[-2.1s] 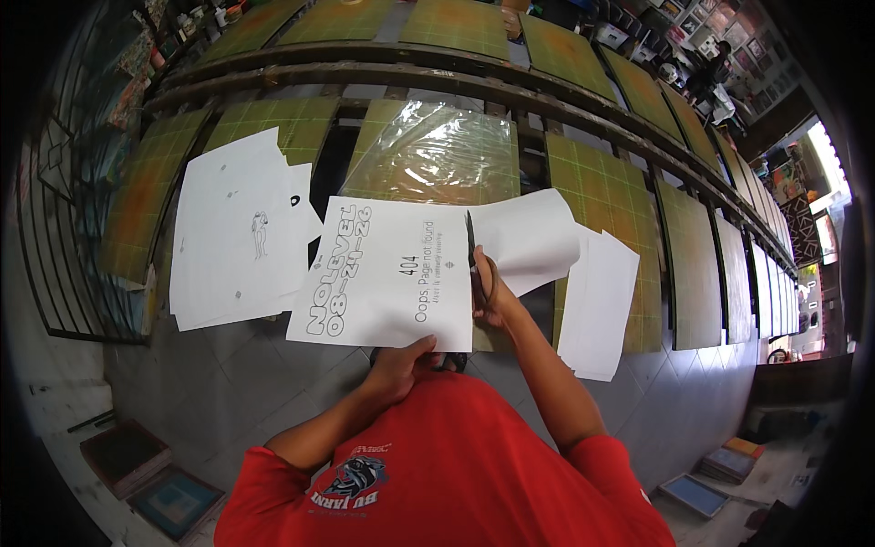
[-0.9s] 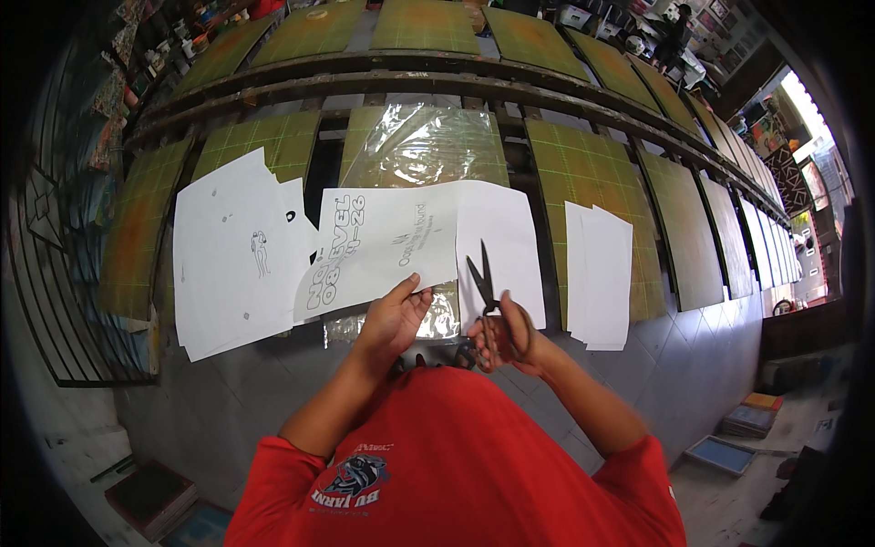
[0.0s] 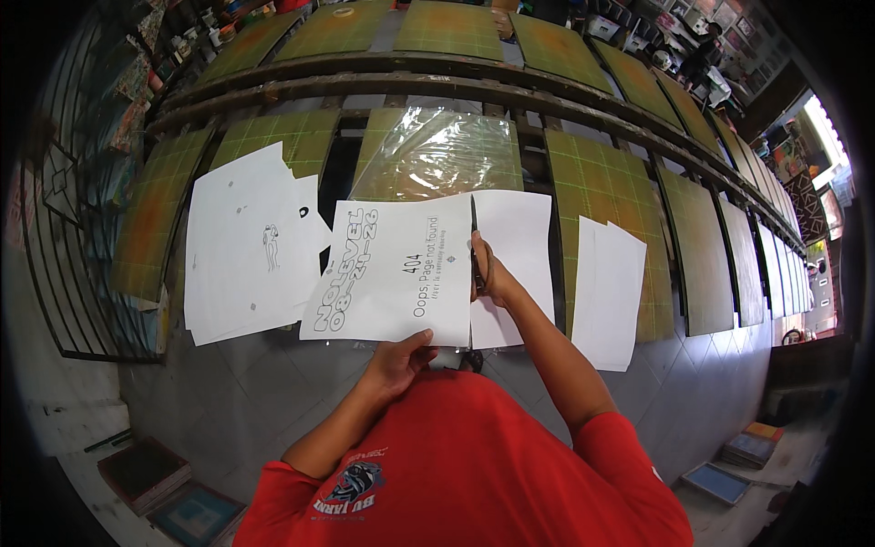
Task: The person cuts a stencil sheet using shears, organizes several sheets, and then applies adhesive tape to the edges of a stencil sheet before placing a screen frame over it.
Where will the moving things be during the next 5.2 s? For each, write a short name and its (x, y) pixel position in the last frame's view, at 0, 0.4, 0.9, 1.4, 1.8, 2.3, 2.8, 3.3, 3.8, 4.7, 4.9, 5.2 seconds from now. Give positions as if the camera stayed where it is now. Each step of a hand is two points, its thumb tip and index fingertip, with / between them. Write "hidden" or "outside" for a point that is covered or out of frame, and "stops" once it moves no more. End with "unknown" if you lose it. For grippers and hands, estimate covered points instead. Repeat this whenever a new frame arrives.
large metal scissors: (476, 243) (477, 240) (494, 230) (554, 262) (543, 265) (607, 261) (644, 294) (640, 288) (643, 278) (636, 303) stops
white sheet printed NOLEVEL 404: (394, 269) (394, 274) (388, 272) (375, 262) (375, 257) (392, 259) (391, 260) (298, 262) (252, 273) (259, 265) (250, 265) (247, 251)
blank white paper offcut: (515, 260) (517, 262) (509, 272) (509, 272) (503, 273) (550, 263) (608, 292) (604, 292) (591, 293) stops
stack of white stencil sheets: (254, 243) (254, 243) (254, 243) (254, 243) (254, 243) (254, 243) (254, 243) (254, 243) (254, 243) (217, 239) (209, 242) (209, 228)
left hand: (427, 333)/(427, 328) (430, 338)/(429, 332) (422, 338)/(422, 332) (392, 334)/(389, 320) (393, 329)/(391, 320) (418, 329)/(418, 320) (406, 330)/(404, 322) (277, 334)/(277, 325) (259, 335)/(264, 329) (241, 318)/(241, 314) (235, 317)/(233, 313) (234, 316)/(234, 305)
right hand: (477, 232)/(467, 272) (478, 224)/(472, 264) (494, 223)/(491, 257) (546, 284)/(559, 288) (528, 290)/(546, 295) (593, 280)/(598, 285) (642, 313)/(648, 314) (639, 306)/(648, 303) (638, 284)/(652, 278) (308, 258)/(317, 248) (299, 253)/(304, 243) (303, 239)/(313, 227)

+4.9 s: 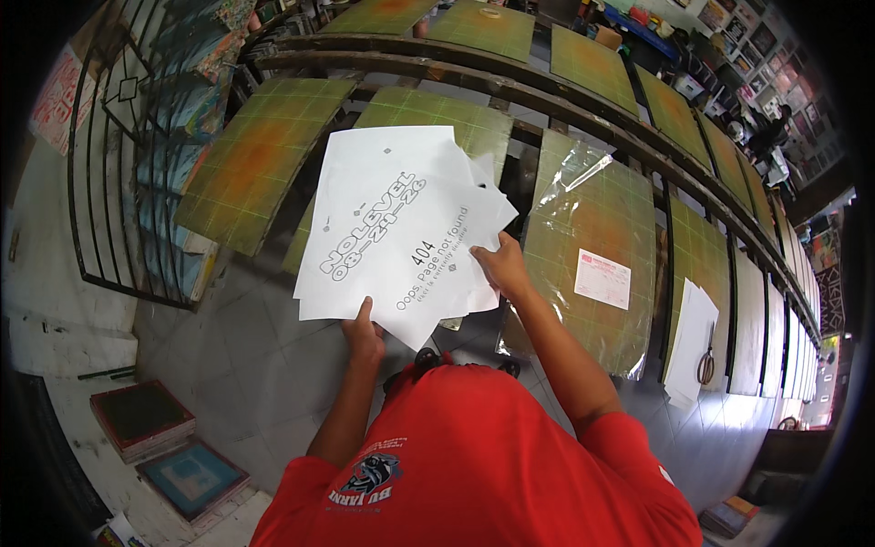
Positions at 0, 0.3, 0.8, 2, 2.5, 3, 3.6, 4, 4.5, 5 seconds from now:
white sheet printed NOLEVEL 404: (407, 246) (428, 234) (600, 298) (593, 295) (540, 295) (470, 295) (461, 147) (445, 218) (438, 266) (420, 265)
stack of white stencil sheets: (396, 212) (429, 199) (606, 261) (587, 268) (548, 266) (463, 266) (446, 231) (444, 249) (455, 249) (445, 244)
clear plastic bag with label: (582, 254) (582, 254) (582, 254) (537, 285) (474, 240) (385, 251) (389, 220) (342, 254) (365, 219) (349, 223)
left hand: (371, 299)/(363, 292) (381, 300)/(377, 286) (506, 337)/(495, 328) (512, 277)/(510, 276) (419, 244)/(415, 243) (293, 284)/(296, 285) (355, 281)/(360, 284) (355, 292)/(370, 297) (367, 302)/(374, 300) (356, 304)/(357, 304)
right hand: (474, 250)/(477, 240) (510, 242)/(515, 232) (637, 330)/(640, 325) (605, 357)/(610, 354) (570, 347)/(573, 342) (543, 331)/(551, 315) (576, 77)/(566, 75) (519, 258)/(523, 257) (475, 329)/(500, 321) (470, 306)/(475, 298)

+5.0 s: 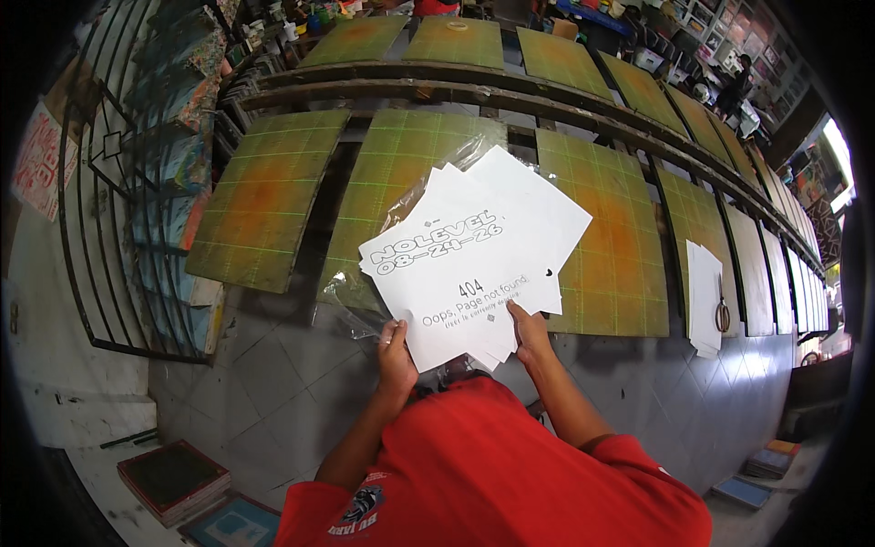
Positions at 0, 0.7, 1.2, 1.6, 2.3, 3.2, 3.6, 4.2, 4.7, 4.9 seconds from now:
white sheet printed NOLEVEL 404: (458, 273) (449, 279) (486, 158) (446, 47) (442, 243) stops
stack of white stencil sheets: (479, 249) (471, 252) (474, 167) (447, 69) (448, 207) stops
clear plastic bag with label: (376, 246) (384, 244) (430, 226) (410, 168) (406, 228) (406, 241) (406, 241) (406, 241) (406, 241) hidden
left hand: (402, 322)/(403, 321) (407, 335)/(410, 315) (348, 210)/(349, 176) (371, 179)/(359, 140) (374, 309)/(383, 302) (332, 347)/(341, 344) (289, 394)/(296, 393) unknown
right hand: (508, 304)/(509, 297) (507, 308)/(501, 305) (507, 160)/(503, 156) (532, 72)/(524, 73) (503, 238)/(502, 236) (507, 269)/(526, 250) (485, 296)/(495, 274) (235, 365)/(234, 354) (173, 301)/(173, 295) (169, 276)/(171, 270)

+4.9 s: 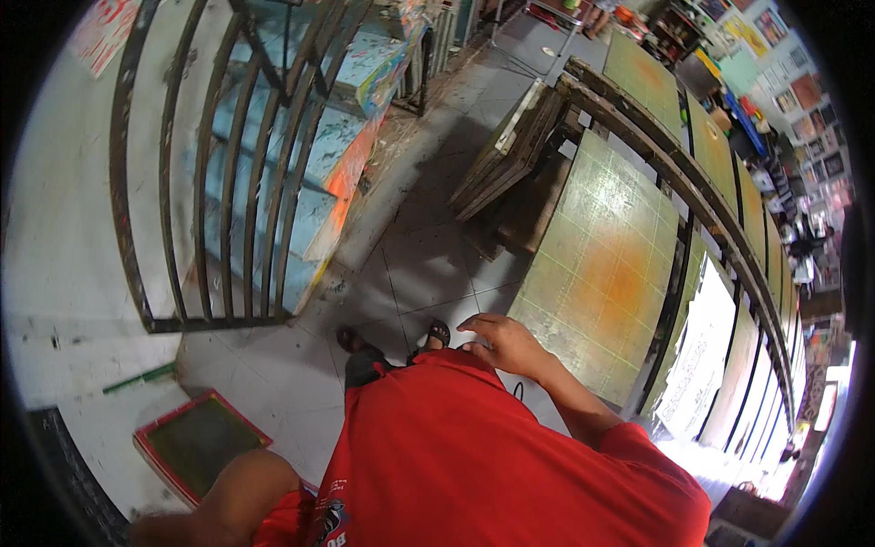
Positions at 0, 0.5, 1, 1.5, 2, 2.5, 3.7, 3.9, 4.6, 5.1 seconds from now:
screen frame with red border and white edge: (492, 148) (492, 148) (492, 148) (492, 148) (492, 148) (492, 148) (501, 144) (499, 142) (478, 129) (470, 130)
right hand: (470, 348)/(464, 331) (408, 347)/(414, 333) (413, 323)/(427, 312) (476, 227)/(486, 220) (501, 152)/(508, 155) (503, 157)/(512, 165) (499, 156)/(503, 162) (494, 153)/(498, 160) (459, 137)/(461, 140) (482, 163)/(507, 160)

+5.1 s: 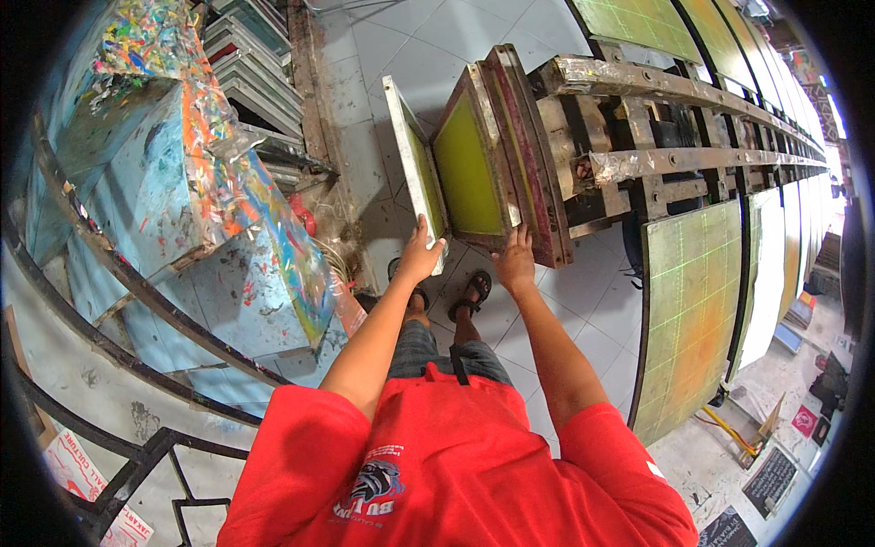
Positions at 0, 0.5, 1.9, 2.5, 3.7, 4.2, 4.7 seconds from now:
screen frame with red border and white edge: (417, 171) (425, 160) (408, 174) (408, 163) (468, 156) (477, 161) (477, 161)
wooden screen frame with olive-yellow mesh: (473, 164) (453, 162) (426, 170) (429, 172) (506, 164) (505, 157) (505, 157)
screen frame with bright yellow mesh: (514, 153) (514, 153) (466, 159) (502, 244) (526, 409) (447, 242) (446, 166)
left hand: (442, 240)/(419, 213) (462, 237)/(438, 210) (440, 261)/(417, 219) (439, 255)/(423, 214) (493, 234)/(481, 211) (361, 297)/(363, 300) (353, 350)/(349, 346)
right hand: (495, 256)/(517, 226) (470, 266)/(479, 238) (486, 221)/(495, 214) (537, 346)/(547, 339) (535, 477)/(546, 469) (486, 320)/(500, 317) (467, 221)/(478, 223)

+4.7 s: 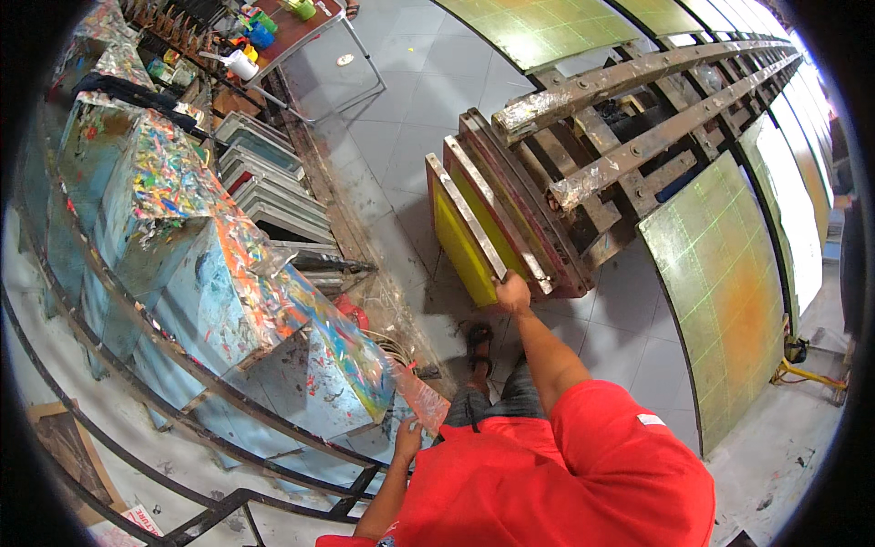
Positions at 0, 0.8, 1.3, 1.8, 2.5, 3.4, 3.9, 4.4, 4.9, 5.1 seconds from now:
white sheet printed NOLEVEL 404: (800, 246) (800, 246) (800, 246) (800, 246) (800, 246) (838, 255) hidden hidden (745, 324) (725, 331)
screen frame with bright yellow mesh: (462, 235) (480, 240) (480, 240) hidden hidden hidden hidden hidden hidden hidden
left hand: (419, 420)/(416, 417) (434, 379)/(430, 371) (663, 411)/(672, 398) (726, 414)/(732, 403) (781, 380)/(785, 363) (798, 342)/(796, 328) (816, 315)/(815, 279) (806, 375)/(805, 350) (732, 380)/(730, 370) (707, 381)/(700, 372)
right hand: (494, 279)/(505, 278) (537, 379)/(538, 363) (625, 486)/(626, 484) (741, 456)/(741, 452) (812, 302)/(813, 298) unknown

